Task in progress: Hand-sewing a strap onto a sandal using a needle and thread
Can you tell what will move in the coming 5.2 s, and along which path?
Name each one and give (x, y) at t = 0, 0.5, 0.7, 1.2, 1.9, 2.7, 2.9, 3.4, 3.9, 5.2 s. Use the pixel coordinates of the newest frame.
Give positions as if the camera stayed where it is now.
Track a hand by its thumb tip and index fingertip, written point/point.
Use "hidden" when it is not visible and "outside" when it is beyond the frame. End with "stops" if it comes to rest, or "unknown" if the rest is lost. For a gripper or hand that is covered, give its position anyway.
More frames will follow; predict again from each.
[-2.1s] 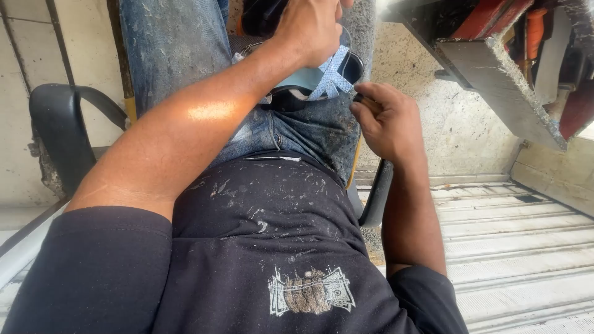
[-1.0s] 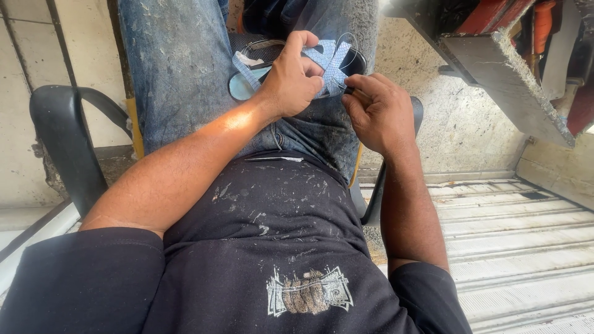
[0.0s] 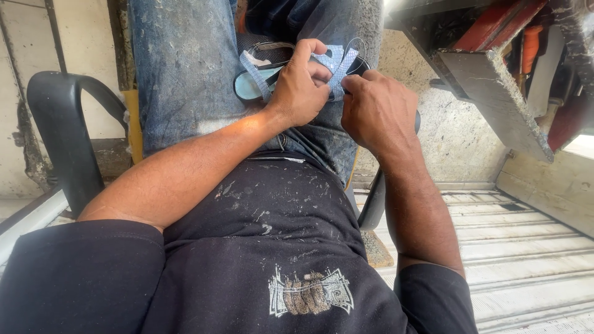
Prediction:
wooden-handled sewing awl: (348, 90) (346, 92) (345, 93) (344, 96) (370, 110) (378, 102) (378, 103) (378, 104) (373, 104) (503, 122)
white sewing thread: (355, 45) hidden hidden hidden hidden (312, 80) (313, 75) (314, 75) (318, 81) hidden
left hand: (324, 89)/(324, 54) (318, 88)/(326, 54) (315, 86)/(330, 51) (326, 85)/(317, 43) (309, 87)/(320, 48) (296, 64)/(297, 17) (294, 56)/(294, 12) (294, 59)/(307, 37) (299, 68)/(298, 76) (336, 88)/(346, 79)
right hand: (350, 96)/(353, 101) (354, 94)/(344, 96) (350, 94)/(353, 86) (340, 104)/(339, 89) (363, 111)/(361, 93) (368, 106)/(374, 103) (368, 110)/(373, 105) (367, 110)/(372, 106) (365, 111)/(371, 105) (487, 122)/(495, 111)

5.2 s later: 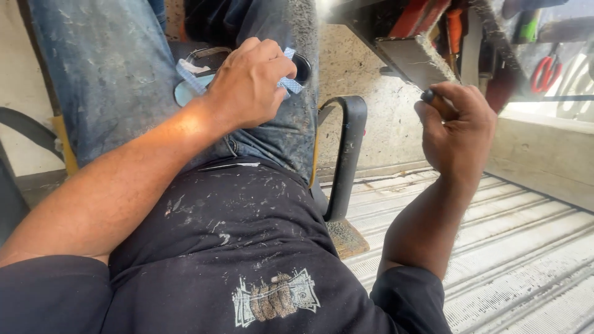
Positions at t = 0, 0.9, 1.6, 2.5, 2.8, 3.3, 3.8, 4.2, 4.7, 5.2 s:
wooden-handled sewing awl: (436, 102) (364, 97) (411, 102) (312, 97) (311, 96) (307, 96) (304, 95) (304, 96) (302, 95) (296, 88)
left hand: (281, 88)/(289, 78) (314, 52)/(335, 54) (299, 71)/(324, 68) (244, 35)/(264, 3) (255, 77)/(269, 52) (265, 95)/(272, 69) (270, 93)/(274, 67) (271, 93)/(271, 65) (272, 93)/(270, 63) (268, 89)/(264, 58)
right hand: (423, 103)/(428, 93) (353, 106)/(356, 92) (397, 103)/(402, 94) (303, 104)/(305, 89) (303, 102)/(304, 86) (304, 100)/(304, 90) (304, 99)/(300, 91) (299, 104)/(300, 88) (298, 102)/(299, 89) (295, 90)/(291, 87)

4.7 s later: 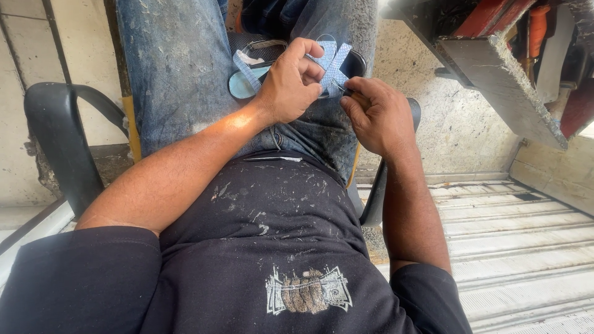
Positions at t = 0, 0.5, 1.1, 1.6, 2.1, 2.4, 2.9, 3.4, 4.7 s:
wooden-handled sewing awl: (350, 93) (344, 85) (343, 89) (339, 93) (390, 105) (406, 102) (373, 72) (376, 72) (559, 105)
white sewing thread: (328, 36) (328, 36) hidden hidden hidden (310, 79) (300, 78) (302, 80) (224, 69)
left hand: (319, 88)/(321, 57) (316, 84)/(315, 52) (313, 82)/(307, 41) (316, 84)/(308, 42) (300, 81)/(307, 44) (276, 69)/(279, 35) (268, 50)/(277, 45) (277, 56)/(292, 63) (87, 59)/(104, 73)
right hand: (345, 100)/(347, 86) (343, 87)/(339, 84) (333, 93)/(337, 90) (332, 97)/(331, 86) (388, 115)/(385, 94) (390, 109)/(394, 102) (360, 76)/(361, 78) (361, 75)/(363, 80) (538, 100)/(544, 107)

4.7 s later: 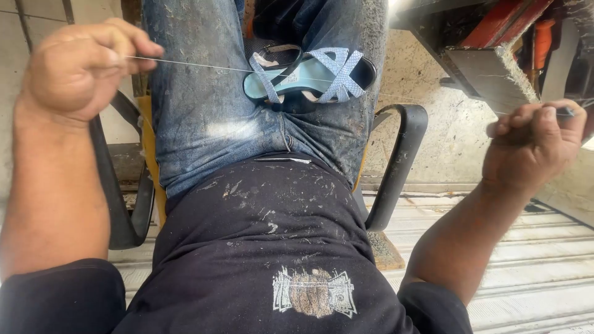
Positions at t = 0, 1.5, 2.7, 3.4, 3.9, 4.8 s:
wooden-handled sewing awl: (563, 112) (355, 109) (400, 71) (376, 75) (392, 79) (403, 100)
white sewing thread: (241, 71) (215, 46) (214, 51) (216, 52) (368, 81) hidden
left hand: (111, 59)/(126, 73) (313, 81)/(325, 76) (319, 77)/(294, 90) (299, 83)/(281, 92) (313, 86)/(306, 66) unknown
right hand: (543, 107)/(548, 114) (345, 102)/(352, 101) (372, 77)/(378, 83) (355, 80)/(358, 82) (371, 83)/(372, 79) (392, 110)/(400, 94)

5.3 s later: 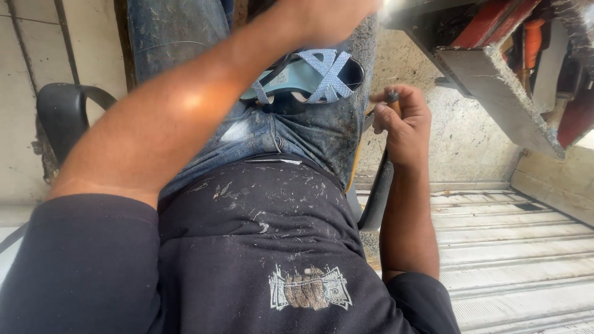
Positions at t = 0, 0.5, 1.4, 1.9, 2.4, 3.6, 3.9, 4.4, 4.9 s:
wooden-handled sewing awl: (393, 100) (368, 88) (351, 98) (349, 96) (347, 94) (348, 93) (356, 96) (350, 96) (350, 96)
right hand: (378, 105)/(386, 90) (369, 91)/(372, 84) (346, 101)/(344, 95) (347, 100)/(344, 95) (348, 97)/(343, 94) (347, 95)/(341, 90) (353, 98)/(349, 93) (348, 100)/(343, 94) (347, 100)/(343, 93)

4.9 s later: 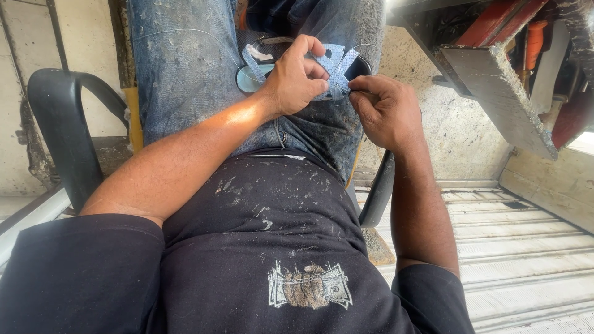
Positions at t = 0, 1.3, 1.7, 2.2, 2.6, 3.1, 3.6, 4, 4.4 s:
wooden-handled sewing awl: (357, 91) (342, 89) hidden hidden hidden (349, 92) (344, 88) (341, 95) (338, 96)
left hand: (323, 86)/(321, 57) (322, 83)/(322, 57) (319, 90)/(326, 60) (313, 94)/(324, 59) (312, 92)/(324, 60) (318, 88)/(327, 50) (315, 85)/(325, 46) (324, 87)/(317, 42) (324, 88)/(319, 40)
right hand: (354, 95)/(349, 88) (344, 89)/(341, 95) (347, 93)/(345, 112) (344, 95)/(343, 108) (339, 93)/(341, 105) (348, 100)/(350, 93) (338, 93)/(343, 86) (337, 99)/(337, 90) (338, 100)/(334, 88)

